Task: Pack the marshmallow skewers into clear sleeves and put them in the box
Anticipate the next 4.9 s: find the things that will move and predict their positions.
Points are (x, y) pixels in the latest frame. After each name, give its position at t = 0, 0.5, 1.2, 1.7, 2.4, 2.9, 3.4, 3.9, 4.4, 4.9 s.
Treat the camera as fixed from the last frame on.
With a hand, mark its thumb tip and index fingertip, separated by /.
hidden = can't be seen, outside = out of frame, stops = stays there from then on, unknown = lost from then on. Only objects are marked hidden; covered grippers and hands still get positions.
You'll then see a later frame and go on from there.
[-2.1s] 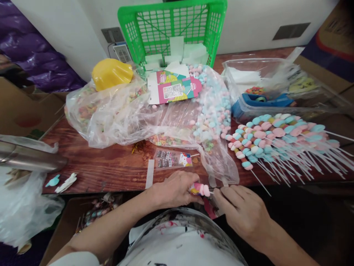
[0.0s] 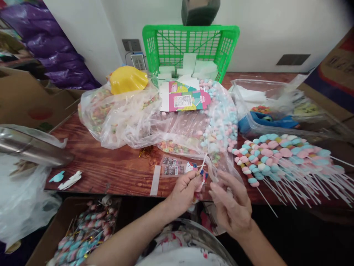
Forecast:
marshmallow skewer in clear sleeve: (199, 185) (165, 184) (128, 184) (113, 191) (131, 192) (178, 194) (200, 197) (200, 192) (201, 200) (190, 233)
gold twist tie: hidden hidden hidden (152, 152) (151, 166) (184, 184) (207, 180) (207, 185) (213, 195) hidden
left hand: (204, 175)/(201, 188) (176, 191)/(176, 197) (134, 176)/(136, 185) (122, 173)/(125, 180) (142, 174)/(143, 179) (184, 192)/(185, 201) (209, 183)/(203, 194) (208, 185)/(200, 199) (217, 197)/(206, 206) (221, 263)/(211, 251)
right hand: (217, 193)/(210, 184) (183, 183)/(178, 190) (150, 158)/(147, 162) (155, 150)/(154, 154) (156, 164)/(151, 168) (187, 183)/(183, 183) (222, 191)/(213, 182) (211, 193)/(212, 178) (211, 197)/(215, 201) (216, 236)/(205, 229)

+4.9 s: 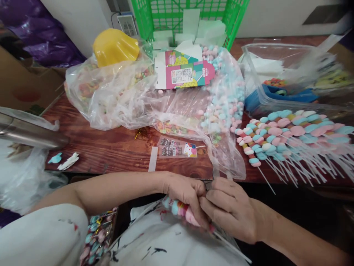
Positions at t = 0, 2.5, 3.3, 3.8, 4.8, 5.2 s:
marshmallow skewer in clear sleeve: (184, 211) (121, 145) (176, 168) hidden hidden hidden
pastel marshmallow skewer: hidden hidden hidden (255, 160) (238, 159) (231, 158)
left hand: (214, 241)/(204, 228) (152, 151)/(170, 143) (180, 157)/(186, 147) (137, 190)/(143, 187) (177, 152)/(181, 152) (175, 150)/(175, 153)

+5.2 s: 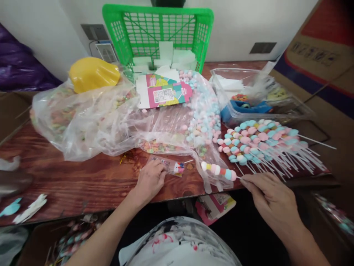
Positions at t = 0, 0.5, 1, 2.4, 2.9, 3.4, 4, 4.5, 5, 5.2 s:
pastel marshmallow skewer: (220, 171) (264, 158) (243, 165) (217, 176) (219, 182) (214, 184) (209, 186) (202, 186) (193, 188) (190, 189)
clear printed sleeve: (170, 166) (165, 165) (165, 165) (165, 165) (165, 165) (169, 168) (169, 172) (170, 176) (174, 187) (173, 184)
left hand: (166, 171)/(166, 174) (225, 150)/(222, 150) (228, 150)/(225, 150) (211, 165)/(214, 160) (211, 172)/(216, 172) (168, 176)/(171, 174) (170, 181)/(174, 179) (170, 179)/(168, 182) (176, 186)/(174, 188) (174, 184)/(174, 185)
right hand: (247, 183)/(242, 181) (287, 178)/(284, 175) (271, 187)/(269, 183) (236, 204)/(227, 191) unknown

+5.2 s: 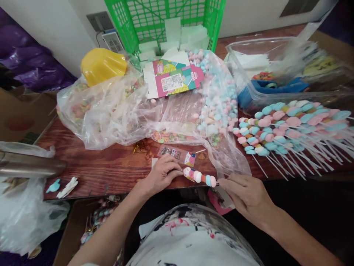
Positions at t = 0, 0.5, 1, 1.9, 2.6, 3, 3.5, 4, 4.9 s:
pastel marshmallow skewer: (200, 178) (202, 183) (209, 193) (210, 192) (203, 196) (205, 192) (205, 195) (205, 193) (211, 210)
clear printed sleeve: (183, 173) (188, 181) (196, 193) (199, 191) (201, 198) (202, 192) (202, 195) (203, 193) (204, 209)
left hand: (184, 173)/(183, 174) (202, 195)/(191, 185) (216, 226)/(200, 203) (217, 211)/(200, 198) (217, 231)/(216, 185) (214, 210)/(201, 197) (214, 212)/(200, 197) (214, 216)/(206, 199) (216, 246)/(206, 219)
right hand: (230, 183)/(218, 182) (234, 192)/(219, 187) (245, 197)/(230, 192) (254, 201)/(233, 197) (218, 198)/(213, 198) (245, 190)/(231, 198) (247, 204)/(236, 214) (237, 193)/(231, 203) unknown

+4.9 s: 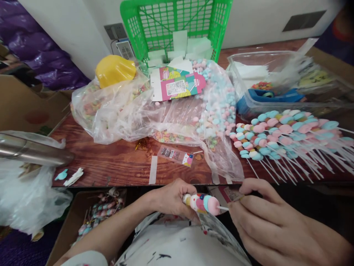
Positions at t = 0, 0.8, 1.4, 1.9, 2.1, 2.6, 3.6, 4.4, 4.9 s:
pastel marshmallow skewer: (201, 203) (198, 200) (196, 186) (191, 173) (189, 176) (195, 180) hidden (116, 182) (123, 180)
clear printed sleeve: (195, 201) (196, 200) (196, 186) (191, 174) (189, 177) (195, 182) hidden (116, 182) (123, 180)
left hand: (202, 233)/(196, 212) (211, 229)/(203, 214) (200, 179)/(199, 187) (190, 165)/(199, 166) (187, 168)/(193, 180) (198, 174)/(197, 187) (149, 184)/(153, 186) (121, 171)/(128, 177) (129, 165)/(133, 172)

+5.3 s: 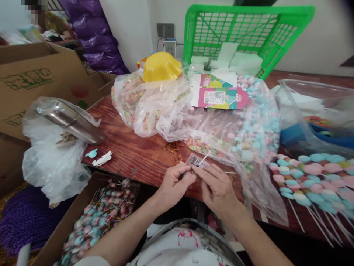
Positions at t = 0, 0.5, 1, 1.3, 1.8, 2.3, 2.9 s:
pastel marshmallow skewer: (187, 177) (198, 189) (211, 194) (207, 215) (212, 232) (214, 159) (252, 167)
clear printed sleeve: (187, 177) (198, 189) (211, 194) (206, 215) (211, 231) (213, 159) (252, 165)
gold twist tie: (195, 161) (204, 175) (215, 180) (223, 200) (240, 258) (245, 219) (248, 185)
right hand: (205, 178)/(188, 165) (218, 185)/(217, 166) (223, 193)/(224, 195) (235, 217)/(233, 225) (251, 255)/(237, 248) (244, 171)/(242, 175) (254, 185)/(253, 194)

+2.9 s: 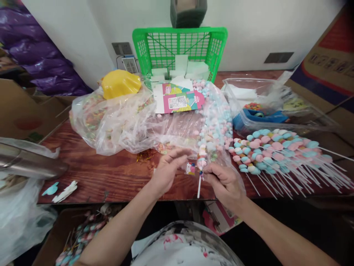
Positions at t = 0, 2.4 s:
left hand: (190, 161)/(192, 154) (187, 171)/(187, 173)

